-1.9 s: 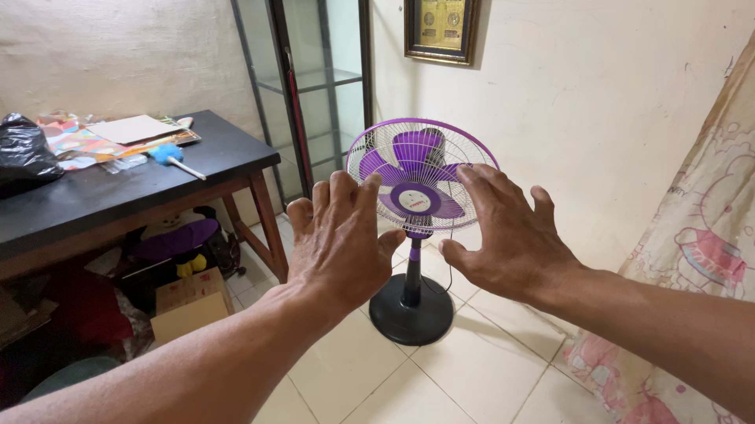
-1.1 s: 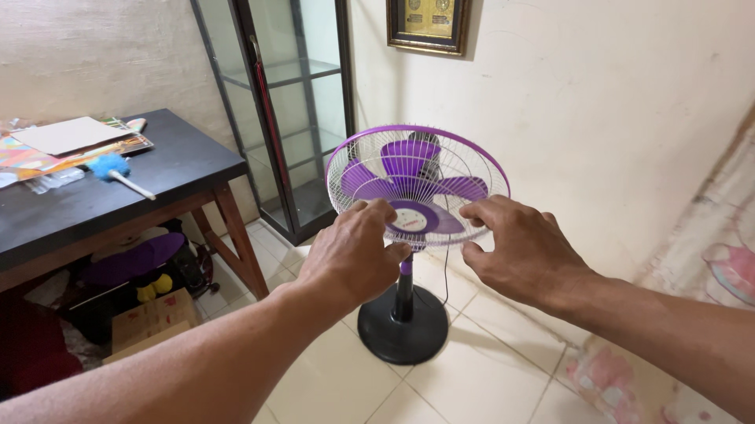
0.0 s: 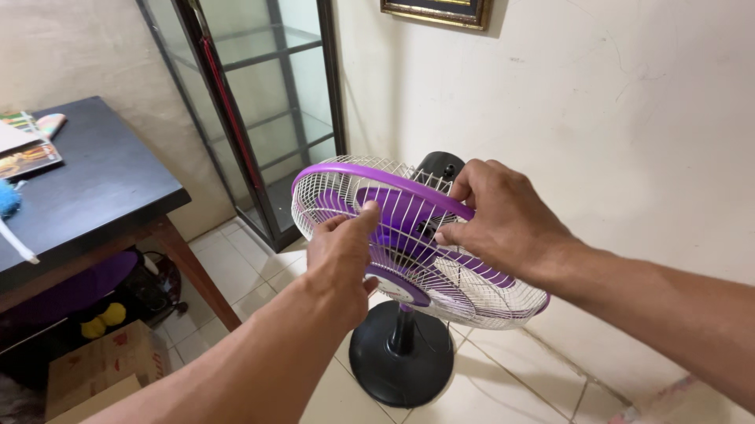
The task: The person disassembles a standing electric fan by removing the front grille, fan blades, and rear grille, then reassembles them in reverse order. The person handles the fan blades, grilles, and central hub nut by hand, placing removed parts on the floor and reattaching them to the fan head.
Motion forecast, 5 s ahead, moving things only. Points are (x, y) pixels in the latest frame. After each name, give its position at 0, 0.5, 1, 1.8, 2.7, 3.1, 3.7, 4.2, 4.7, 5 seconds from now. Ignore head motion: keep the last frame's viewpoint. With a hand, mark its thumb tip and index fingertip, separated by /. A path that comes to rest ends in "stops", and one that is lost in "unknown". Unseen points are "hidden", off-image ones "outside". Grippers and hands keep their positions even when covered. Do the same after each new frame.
white front wire grille: (401, 261) (403, 260) (429, 254) (471, 264) (475, 269) (484, 300) (486, 348) (477, 366) (491, 357) (501, 352)
purple plastic rim ring: (419, 233) (414, 229) (431, 217) (474, 232) (477, 237) (484, 234) (498, 244) (499, 244) (489, 216) (446, 188)
purple five-blade propeller: (407, 238) (408, 235) (431, 236) (458, 245) (465, 249) (462, 257) stops
fan head with white rear grille: (425, 214) (427, 216) (437, 209) (455, 221) (467, 223) (467, 221) (470, 229) (469, 228) (472, 236) (472, 236)
left hand: (371, 206)/(352, 222) (345, 191)/(319, 206) (372, 197)/(350, 157) (411, 252)/(388, 214) (436, 203)/(435, 203) (438, 198)/(438, 199) (425, 203)/(430, 196) (411, 224)/(411, 219) (420, 217)/(409, 213) (411, 154)/(414, 152)
right hand: (437, 238)/(458, 206) (448, 236)/(469, 221) (515, 248)/(529, 202) (543, 216)/(589, 214) (548, 238)/(614, 216) (561, 281)/(631, 232) (562, 330)/(599, 281) (564, 338)/(612, 291) (566, 328)/(614, 274) (550, 327)/(599, 280)

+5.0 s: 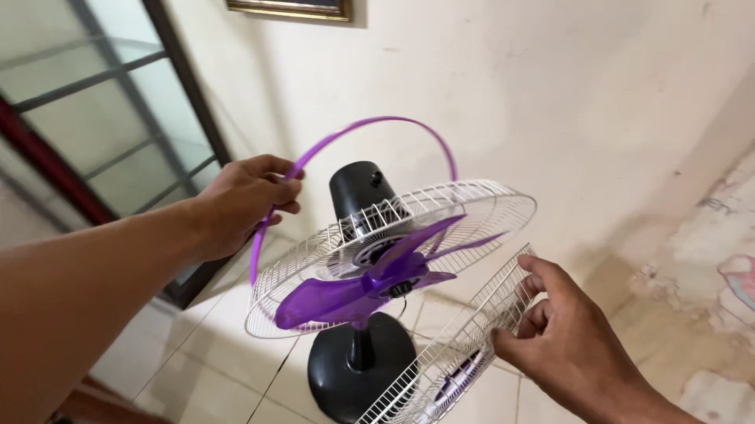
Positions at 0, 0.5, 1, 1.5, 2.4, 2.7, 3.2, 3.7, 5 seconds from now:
white front wire grille: (455, 365) (414, 352) (462, 371) (502, 381) outside outside outside outside outside
purple plastic rim ring: (354, 206) (320, 295) (332, 235) (497, 274) outside outside outside outside outside
left hand: (299, 186)/(303, 181) (244, 274)/(245, 275) (290, 160)/(296, 164) (531, 207)/(534, 195) outside outside outside outside outside
right hand: (494, 339)/(526, 269) (472, 334)/(519, 276) (500, 342)/(537, 282) (540, 341)/(569, 258) outside/(468, 385) outside outside outside outside/(402, 414)

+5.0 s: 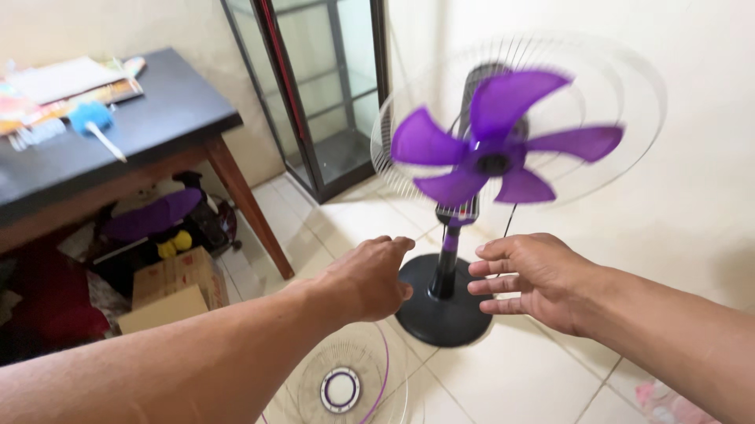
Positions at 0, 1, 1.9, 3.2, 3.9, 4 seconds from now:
purple five-blade propeller: (494, 157) (506, 135) (506, 137) (514, 132) (519, 134) (520, 133)
black blade cap nut: (493, 164) (503, 164) (500, 153) (514, 163) stops
left hand: (410, 288)/(410, 241) (481, 132)/(494, 111) (480, 121)/(477, 126) (483, 124)/(480, 130) (490, 129)/(476, 131) (490, 127)/(471, 126)
right hand: (482, 252)/(483, 256) (513, 164)/(500, 163) (503, 151)/(497, 157) (535, 177)/(508, 182) (527, 165)/(515, 167) (535, 174)/(524, 181)

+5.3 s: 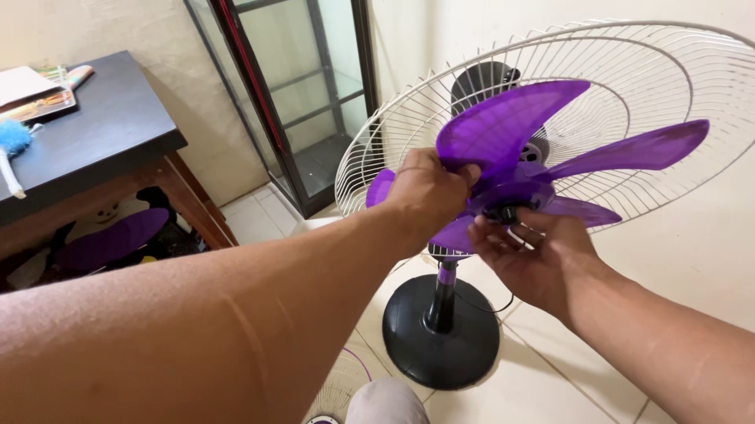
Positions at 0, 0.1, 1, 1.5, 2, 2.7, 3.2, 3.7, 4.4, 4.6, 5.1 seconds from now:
purple five-blade propeller: (511, 191) (510, 190) (509, 197) (508, 211) (489, 208) (504, 200) (516, 241) (588, 332) outside outside (440, 399)
black blade cap nut: (507, 213) (508, 213) (513, 233) (513, 253) (466, 288) (399, 144) (416, 109) (407, 176) outside outside outside
fan head with white rear grille: (513, 147) (513, 147) (513, 147) (513, 147) (513, 147) (507, 152) (516, 151) (494, 194) stops
left hand: (476, 169)/(472, 184) (473, 168)/(470, 185) (474, 168)/(474, 183) (477, 197)/(483, 206) (412, 212)/(456, 249) (412, 110)/(429, 118) (414, 106)/(420, 98) (366, 139)/(403, 170) (363, 390)/(386, 399) (357, 409)/(362, 412) (362, 422)/(363, 418)
right hand: (517, 212)/(495, 214) (516, 211)/(501, 210) (509, 209)/(492, 208) (542, 206)/(518, 221) (548, 220)/(493, 227) (522, 171)/(492, 183) (519, 235)/(521, 240) (611, 327)/(592, 323) outside/(459, 364) outside/(446, 377) (433, 405)/(447, 370)

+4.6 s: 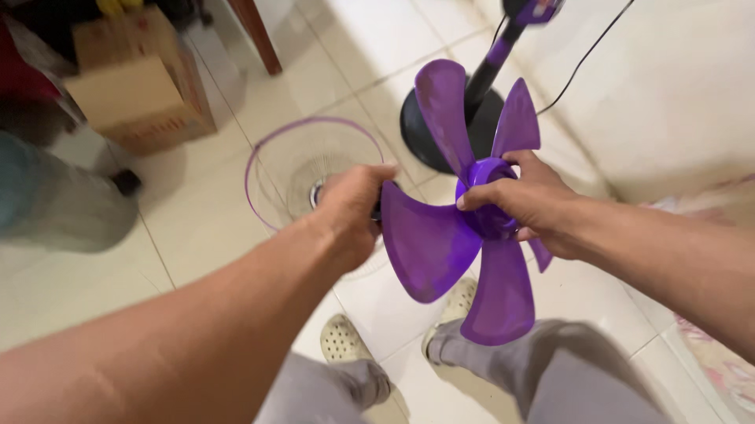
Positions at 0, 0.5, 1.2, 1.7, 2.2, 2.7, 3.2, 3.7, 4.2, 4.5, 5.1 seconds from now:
purple five-blade propeller: (488, 198) (458, 217) (447, 230) (443, 237) stops
black blade cap nut: (379, 207) (368, 229) (376, 239) (354, 238) hidden hidden hidden hidden hidden hidden hidden
left hand: (394, 163)/(395, 174) (362, 225)/(363, 223) (371, 229)/(368, 229) (384, 130)/(374, 135) unknown
right hand: (469, 206)/(508, 162) (443, 223)/(466, 197) (439, 228)/(461, 200) (482, 165)/(515, 108) unknown

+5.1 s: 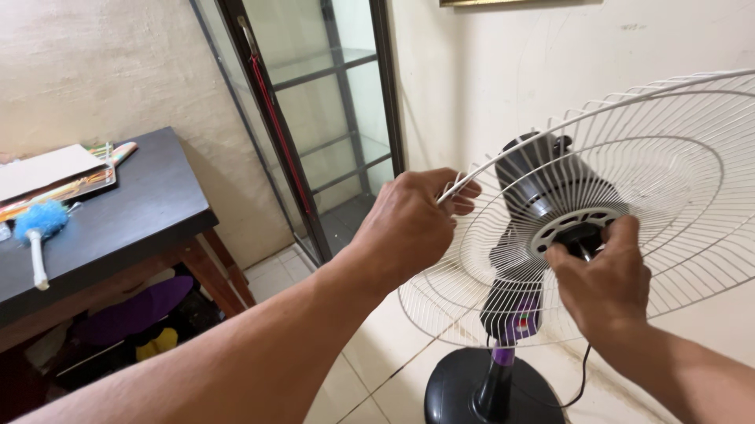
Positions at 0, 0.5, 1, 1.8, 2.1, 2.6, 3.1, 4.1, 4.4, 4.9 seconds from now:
fan head with white rear grille: (576, 228) (570, 220) (565, 218) (561, 232) (562, 253) (557, 257) (546, 259) stops
black grille lock nut: (579, 240) (569, 230) (564, 228) (560, 244) (563, 264) (560, 267) (545, 269) stops
left hand: (450, 200)/(476, 192) (412, 251)/(434, 222) (395, 270)/(427, 237) (421, 251)/(418, 229) (440, 254)/(402, 225) (412, 258)/(442, 279) (429, 196)/(451, 196) (443, 197)/(465, 200) (439, 199)/(460, 202) (438, 200)/(461, 206)
right hand: (551, 254)/(595, 237) (589, 223)/(565, 232) (571, 218)/(568, 225) (553, 249)/(577, 245) (566, 261)/(572, 259) (580, 265)/(565, 267) (553, 275)/(553, 271) (557, 275)/(533, 280) (553, 275)/(527, 271) (568, 282)/(541, 282)

